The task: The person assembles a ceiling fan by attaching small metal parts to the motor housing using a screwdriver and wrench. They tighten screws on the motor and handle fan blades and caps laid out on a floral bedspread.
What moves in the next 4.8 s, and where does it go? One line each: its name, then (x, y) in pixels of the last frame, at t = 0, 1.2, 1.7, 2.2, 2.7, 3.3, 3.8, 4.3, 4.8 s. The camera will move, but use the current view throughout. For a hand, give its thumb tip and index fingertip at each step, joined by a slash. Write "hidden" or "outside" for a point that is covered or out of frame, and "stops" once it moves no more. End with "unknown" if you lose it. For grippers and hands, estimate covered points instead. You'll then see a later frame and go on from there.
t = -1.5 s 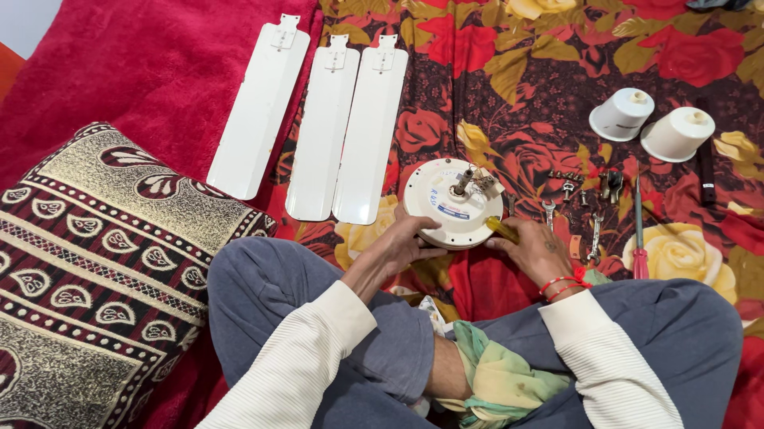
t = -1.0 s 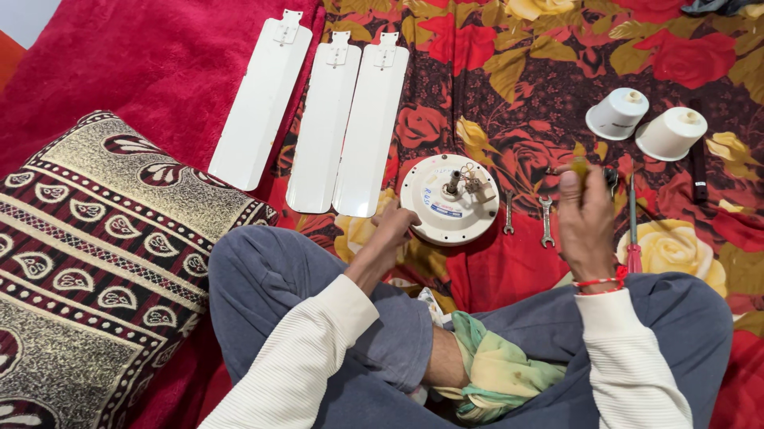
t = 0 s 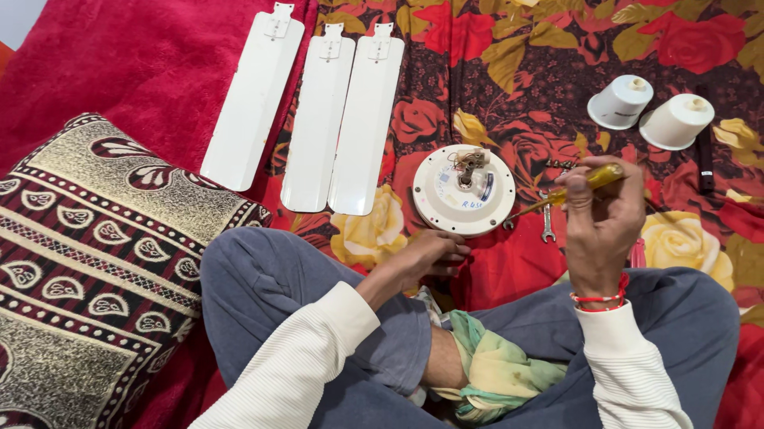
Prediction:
yellow-handled screwdriver: (566, 192) (531, 198) (530, 198) (529, 198) (534, 191) (528, 193) (527, 199) (521, 204) hidden
left hand: (457, 246)/(466, 242) (465, 247)/(468, 246) (464, 248)/(467, 246) (469, 232)/(466, 230) (519, 213)/(520, 183) (520, 200)/(537, 190) (518, 214)/(527, 201) (504, 212)/(505, 202) (517, 216)/(524, 197)
right hand: (575, 174)/(586, 170) (521, 189)/(539, 174) (521, 188)/(539, 173) (513, 189)/(531, 181) (514, 191)/(527, 182) (549, 180)/(533, 169) (553, 168)/(520, 187) (555, 163)/(530, 196) (560, 159)/(549, 201)

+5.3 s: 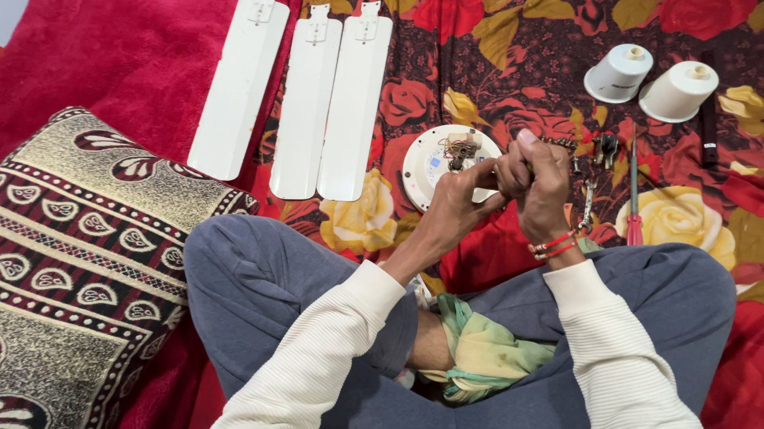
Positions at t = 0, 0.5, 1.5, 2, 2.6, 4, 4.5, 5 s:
yellow-handled screwdriver: hidden hidden hidden hidden (618, 185) (561, 240) stops
red screwdriver handle: (634, 230) (634, 230) (634, 230) (634, 230) hidden (727, 165) (562, 152) (535, 128)
metal screwdriver shaft: (634, 173) (634, 173) (634, 173) (634, 173) hidden (680, 119) (519, 193) (509, 172)
left hand: (503, 197)/(504, 170) (500, 188)/(499, 172) (505, 201)/(506, 188) (505, 203)/(507, 188) (501, 206)/(512, 179) (487, 186)/(492, 164) (505, 214)/(507, 197) (498, 199)/(499, 182)
right hand: (530, 132)/(530, 181) (522, 144)/(511, 157) (544, 155)/(540, 186) (540, 154)/(526, 185) (637, 124)/(620, 127) (698, 163)/(722, 142) (535, 178)/(546, 128) (512, 146)/(533, 91)

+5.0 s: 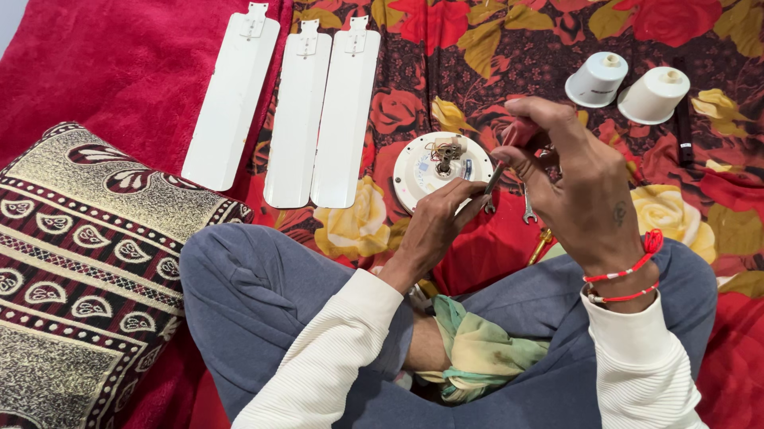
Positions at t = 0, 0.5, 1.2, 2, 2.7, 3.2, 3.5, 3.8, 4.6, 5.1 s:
red screwdriver handle: (517, 136) (524, 133) (525, 134) (533, 135) (531, 149) (555, 152) (563, 150) (572, 154) hidden hidden
left hand: (484, 204)/(485, 188) (482, 202)/(485, 187) (482, 201)/(484, 186) (484, 202)/(488, 186) (505, 182)/(507, 165) (511, 192)/(520, 177) (511, 193)/(515, 182) (516, 194)/(522, 178) (513, 196)/(517, 181) (516, 203)/(516, 186)
right hand: (496, 153)/(513, 101) (504, 148)/(525, 105) (503, 150)/(526, 107) (496, 149)/(537, 119) (531, 138)/(524, 134) (582, 120)/(548, 166) (587, 120)/(556, 167) (585, 116)/(570, 175) (577, 124)/(559, 183) (590, 136)/(558, 196)

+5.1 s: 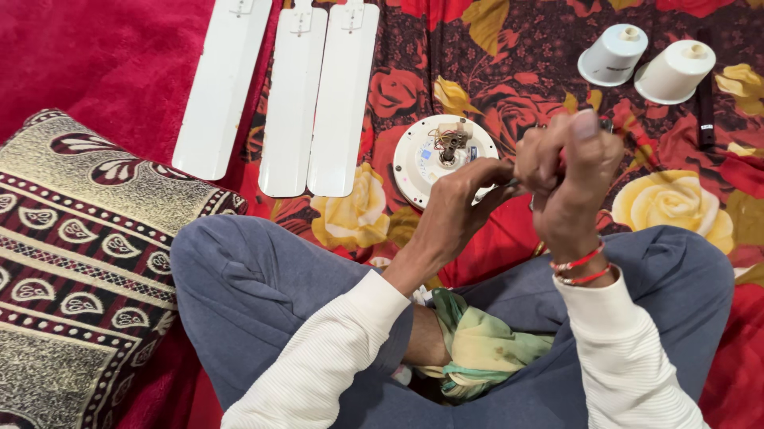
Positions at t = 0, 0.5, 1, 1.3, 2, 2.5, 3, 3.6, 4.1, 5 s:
red screwdriver handle: hidden (702, 169) (653, 165) (610, 170) (606, 181) (585, 170) (565, 159) (513, 169) (514, 170) (500, 170)
metal screwdriver shaft: hidden (556, 205) (550, 205) (529, 210) (546, 218) (451, 253) (415, 150) (390, 175) (386, 174) (378, 177)
left hand: (515, 189)/(515, 171) (516, 227)/(528, 208) (501, 236)/(511, 224) (494, 231)/(498, 231) (534, 231)/(529, 234) (471, 247)/(472, 240) (395, 129)/(403, 129) (364, 164)/(379, 161) (361, 165)/(385, 156) (352, 169)/(368, 163)
right hand: (591, 114)/(558, 179) outside/(710, 199) outside/(742, 151) (708, 85)/(675, 146) (636, 129)/(629, 175) (728, 111)/(704, 149) (618, 131)/(599, 128) (554, 150)/(534, 154) (551, 152)/(534, 154) (537, 155)/(517, 155)

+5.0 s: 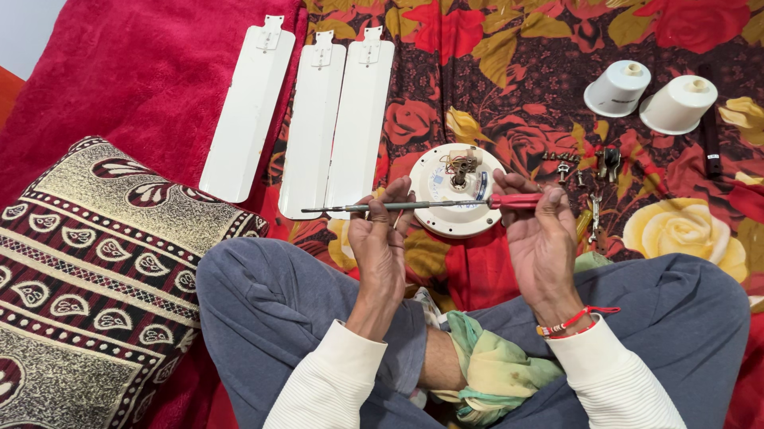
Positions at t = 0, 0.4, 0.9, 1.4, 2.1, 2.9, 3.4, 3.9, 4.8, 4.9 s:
red screwdriver handle: (519, 201) (491, 206) (477, 218) (480, 230) (673, 187) (588, 177) (577, 170) (563, 172) hidden hidden
metal screwdriver shaft: (396, 206) (382, 207) (375, 207) (383, 204) (533, 206) (517, 210) (510, 209) (509, 207) hidden hidden
left hand: (372, 198)/(386, 192) (370, 198)/(374, 198) (378, 198)/(376, 201) (398, 200)/(397, 204) (486, 247)/(492, 248) (477, 246)/(484, 247) (477, 247)/(484, 247) (464, 227)/(463, 207) (530, 190)/(548, 180) (530, 190)/(548, 180)
right hand: (558, 188)/(537, 186) (516, 195)/(503, 196) (497, 206)/(470, 222) (497, 210)/(489, 253) (663, 171)/(693, 162) (555, 169)/(591, 154) (544, 165)/(578, 153) (585, 141)/(573, 151) (605, 121)/(575, 168) (605, 119)/(577, 167)

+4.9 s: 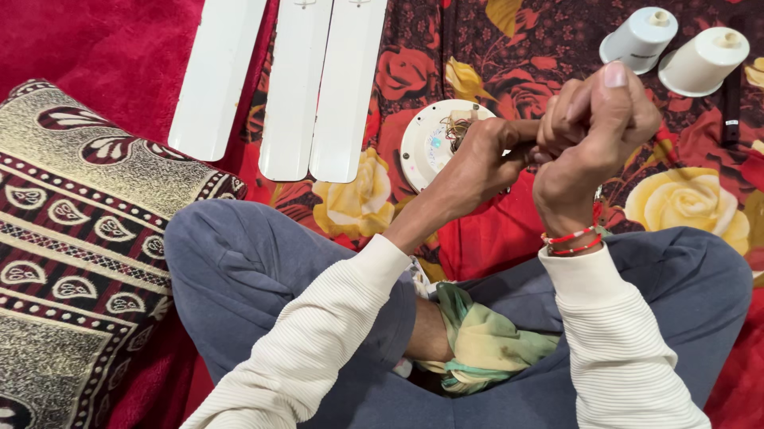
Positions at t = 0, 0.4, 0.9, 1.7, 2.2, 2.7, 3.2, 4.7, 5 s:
red screwdriver handle: hidden hidden hidden (575, 109) (574, 108) (571, 106) (582, 126) hidden hidden
left hand: (529, 155)/(549, 144) (520, 160)/(544, 149) (520, 161)/(548, 138) (520, 148)/(552, 114) (520, 147)/(551, 115) (521, 148)/(549, 115) (526, 154)/(555, 126) (515, 168)/(534, 157) (519, 169)/(540, 150)
right hand: (621, 70)/(583, 128) (611, 81)/(590, 143) (606, 74)/(593, 134) (672, 61)/(638, 79) (661, 65)/(624, 73) (634, 69)/(601, 72) (624, 72)/(569, 97) (605, 71)/(578, 145) (646, 75)/(595, 145)

